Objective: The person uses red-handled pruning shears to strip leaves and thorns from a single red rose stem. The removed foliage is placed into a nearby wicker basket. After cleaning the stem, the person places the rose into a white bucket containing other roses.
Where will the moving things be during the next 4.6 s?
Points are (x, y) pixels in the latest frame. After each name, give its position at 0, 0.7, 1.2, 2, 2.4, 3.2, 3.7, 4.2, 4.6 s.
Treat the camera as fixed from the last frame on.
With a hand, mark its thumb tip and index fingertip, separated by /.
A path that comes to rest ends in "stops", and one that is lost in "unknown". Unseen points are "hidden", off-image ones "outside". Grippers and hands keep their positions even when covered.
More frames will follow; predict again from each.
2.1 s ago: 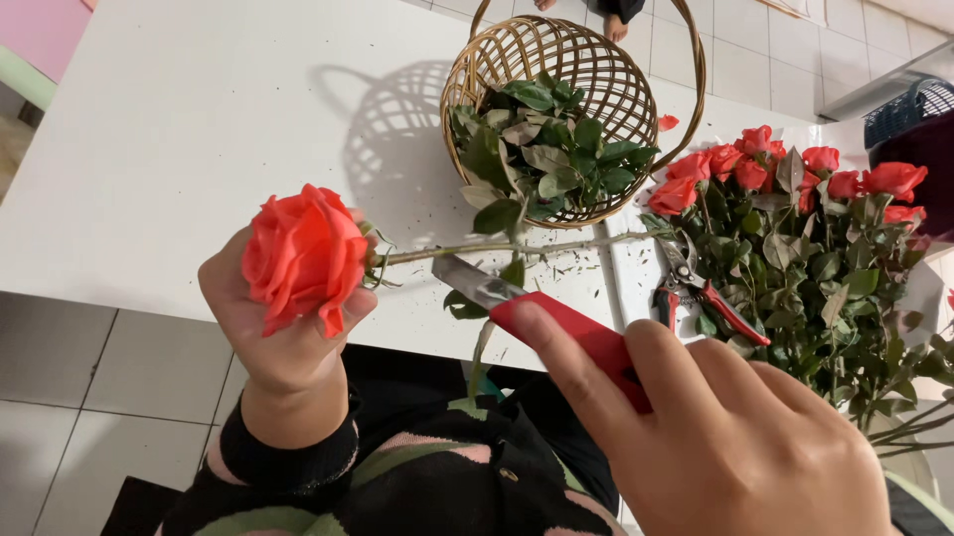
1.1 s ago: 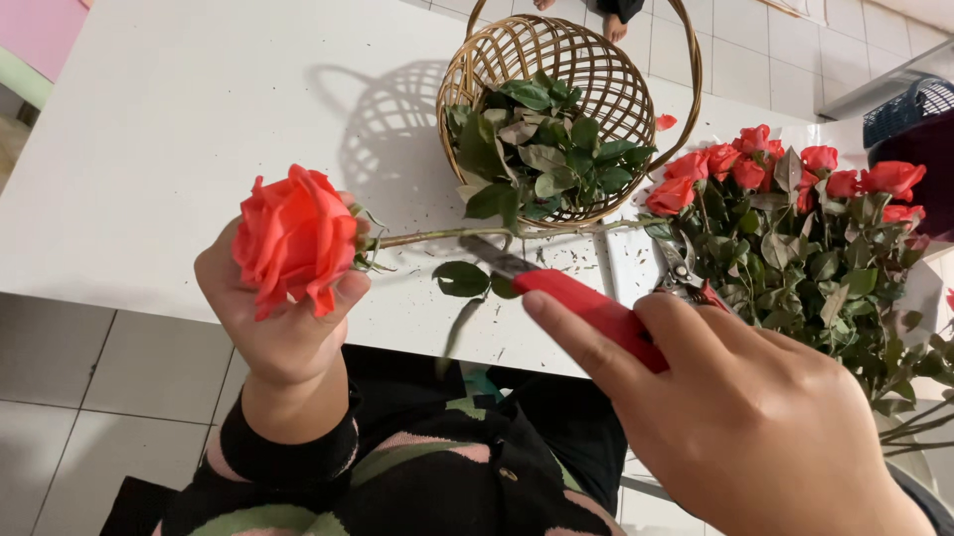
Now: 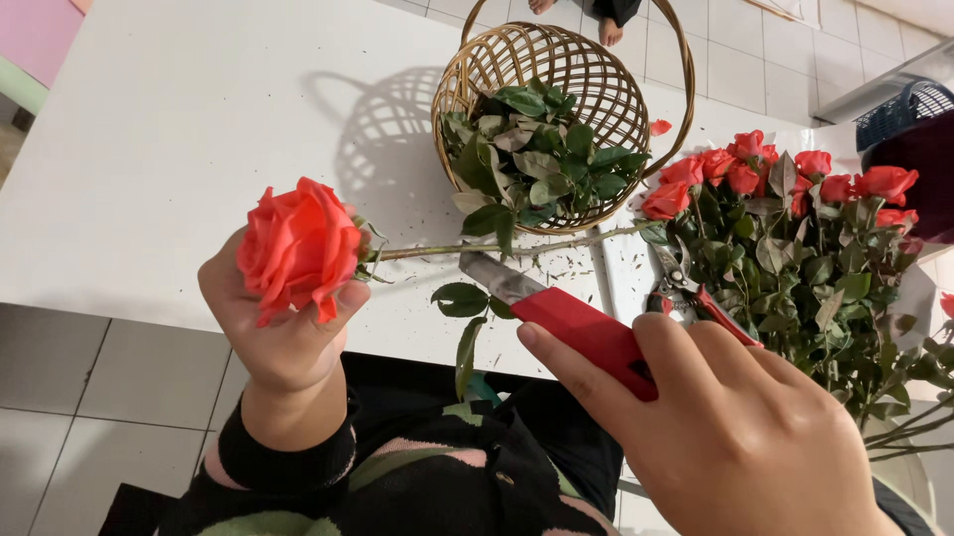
single long-stemmed red rose: (417, 252) (416, 246) (418, 251) (421, 242) (431, 264) (429, 267) (424, 271) (426, 274) (421, 261)
red-handled utility knife: (563, 320) (552, 312) (563, 310) (560, 335) (603, 327) (529, 333) (512, 322) (514, 327) (516, 311)
left hand: (363, 290)/(325, 254) (359, 293)/(318, 237) (361, 298)/(321, 255) (360, 282)/(316, 231) (419, 273)/(364, 220) (392, 281)/(332, 237) (382, 277)/(326, 240) (376, 281)/(331, 252) (373, 268)/(328, 244)
right hand: (654, 347)/(531, 310) (639, 335)/(520, 316) (645, 342)/(538, 313) (646, 353)/(530, 337) (615, 380)/(613, 310) (533, 386)/(544, 315) (526, 372)/(534, 320) (521, 386)/(537, 320) (526, 362)/(537, 309)

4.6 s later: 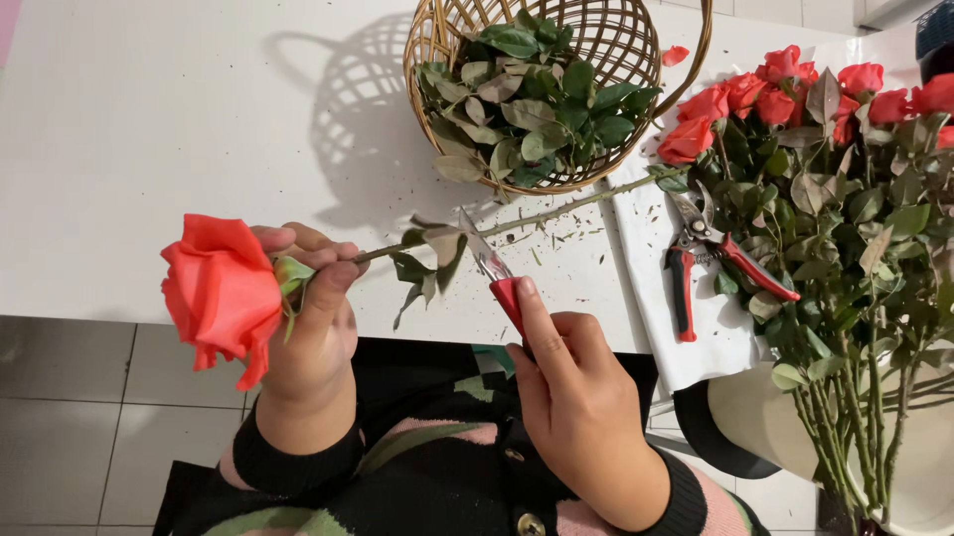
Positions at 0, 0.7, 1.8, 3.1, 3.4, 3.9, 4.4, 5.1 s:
single long-stemmed red rose: (395, 249) (390, 247) (394, 263) (401, 251) (407, 258) (397, 256) (409, 268) (410, 260)
red-handled utility knife: (507, 295) (552, 285) (594, 163) (590, 215) (593, 212) (496, 301) stops
left hand: (342, 262)/(286, 241) (324, 259)/(270, 240) (349, 278)/(296, 264) (366, 292)/(311, 249) (412, 277)/(379, 258) (397, 272)/(380, 268) (346, 316)/(393, 286) (395, 277)/(382, 279)
right hand: (522, 349)/(528, 293) (560, 338)/(569, 278) (507, 231)/(529, 211) (573, 199)/(588, 195) (564, 205)/(591, 193) (504, 331)/(511, 266) (504, 335)/(500, 280) (515, 326)/(510, 287)

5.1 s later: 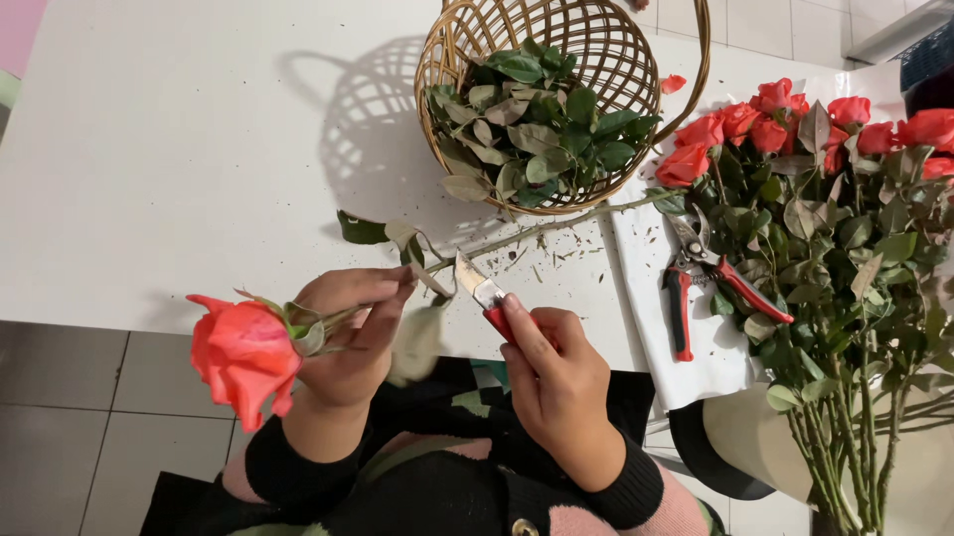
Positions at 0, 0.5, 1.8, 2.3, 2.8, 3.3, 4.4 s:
single long-stemmed red rose: (417, 274) (415, 277) (408, 289) (399, 283) (408, 293) (410, 286) (404, 261)
red-handled utility knife: (499, 317) (504, 317) (519, 316) (553, 316) (497, 330) (495, 335) (536, 290)
left hand: (401, 291)/(389, 292) (414, 288)/(389, 291) (399, 296)/(379, 298) (395, 291)/(363, 295) (410, 305)/(380, 296) (414, 303)/(389, 291) (362, 282)/(357, 272)
right hand: (517, 341)/(513, 302) (524, 340)/(520, 306) (536, 344)/(532, 312) (562, 349)/(572, 296) (511, 361)/(514, 304) (511, 371)/(497, 310) (546, 320)/(554, 273)

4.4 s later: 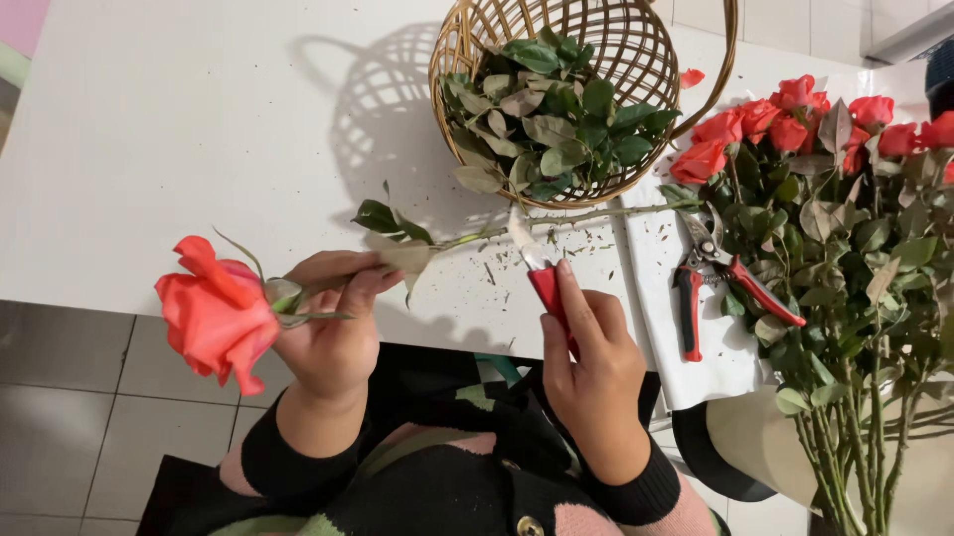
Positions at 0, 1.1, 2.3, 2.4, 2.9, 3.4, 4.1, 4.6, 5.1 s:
single long-stemmed red rose: (413, 253) (405, 250) (419, 248) (420, 251) (421, 258) (437, 273) (425, 254) stops
red-handled utility knife: (546, 286) (565, 274) (536, 293) (551, 291) (556, 300) (497, 283) (618, 225) (583, 257) (493, 300)
left hand: (370, 273)/(365, 263) (356, 254)/(354, 248) (383, 265)/(379, 246) (390, 268)/(385, 249) (404, 276)/(400, 257) (432, 281)/(427, 272) (405, 269)/(389, 259) (398, 263)/(387, 254) (416, 266)/(407, 256)
right hand: (555, 317)/(565, 269) (572, 300)/(580, 257) (550, 324)/(556, 274) (561, 322)/(575, 270) (536, 336)/(570, 265) (458, 274)/(470, 262) (552, 242)/(555, 239) (557, 279)/(578, 238) (490, 336)/(501, 270)

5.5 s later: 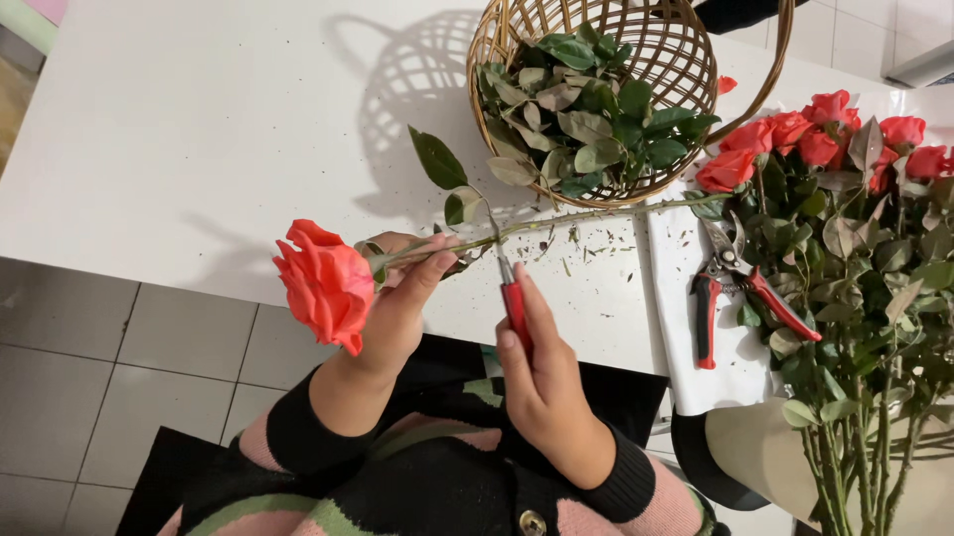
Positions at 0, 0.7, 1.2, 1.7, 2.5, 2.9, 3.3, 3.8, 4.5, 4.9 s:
single long-stemmed red rose: (462, 247) (458, 246) (469, 240) (467, 247) (458, 261) (463, 276) (445, 266) (444, 269) (441, 271) (430, 264)
red-handled utility knife: (513, 299) (554, 290) (571, 275) (606, 283) (616, 284) (605, 294) (649, 305) (601, 295) (603, 308) (620, 293)
left hand: (446, 253)/(441, 244) (432, 255)/(422, 243) (443, 258)/(430, 243) (439, 261)/(427, 248) (420, 282)/(411, 275) (433, 294)/(426, 283) (400, 281)/(394, 276) (397, 282)/(387, 283) (386, 280)/(370, 262) (376, 277)/(360, 249)
right hand: (506, 338)/(520, 274) (552, 325)/(561, 261) (567, 310)/(580, 253) (612, 310)/(619, 254) (621, 308)/(628, 263) (616, 318)/(618, 273) (659, 330)/(663, 287) (611, 317)/(614, 272) (615, 332)/(613, 284) (632, 317)/(633, 276)

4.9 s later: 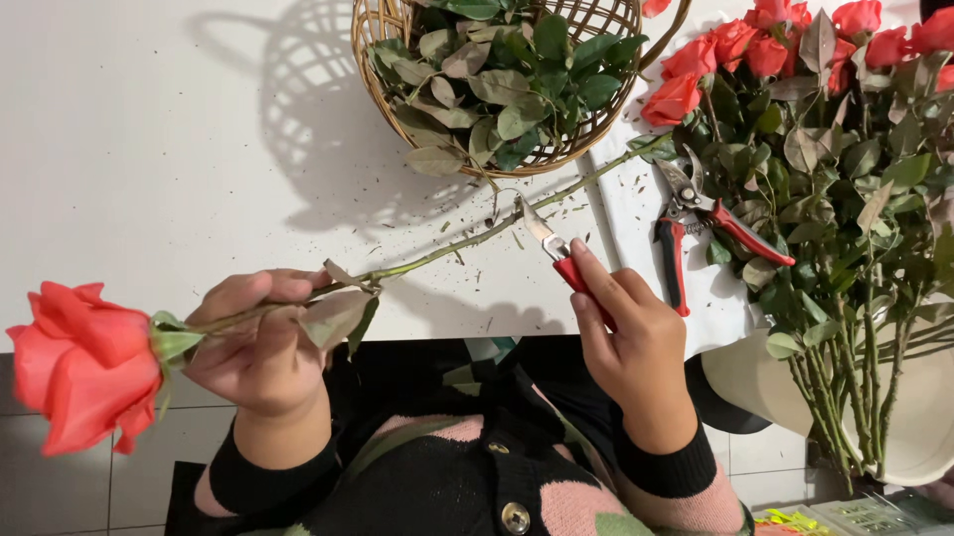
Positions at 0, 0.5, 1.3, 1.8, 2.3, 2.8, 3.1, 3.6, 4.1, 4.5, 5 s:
single long-stemmed red rose: (350, 283) (354, 281) (376, 283) (388, 288) (397, 293) (390, 292) (387, 289) (395, 290) (380, 282) (375, 277) (357, 281)
red-handled utility knife: (568, 270) (557, 271) (539, 285) (541, 293) (525, 291) (545, 270) (558, 266) (554, 268) (555, 267) (555, 261) (556, 270)
left hand: (290, 310)/(264, 285) (299, 298)/(253, 258) (316, 306)/(274, 265) (334, 317)/(301, 282) (344, 323)/(319, 293) (333, 322)/(305, 289) (327, 318)/(294, 285) (334, 322)/(312, 290) (322, 306)/(295, 265) (315, 297)/(283, 261) (285, 308)/(249, 262)
right hand: (584, 293)/(578, 249) (572, 297)/(567, 250) (550, 308)/(542, 261) (560, 320)/(546, 266) (537, 316)/(527, 266) (558, 293)/(553, 248) (566, 285)/(564, 242) (564, 288)/(561, 245) (568, 288)/(564, 243) (564, 281)/(564, 238) (568, 293)/(566, 244)

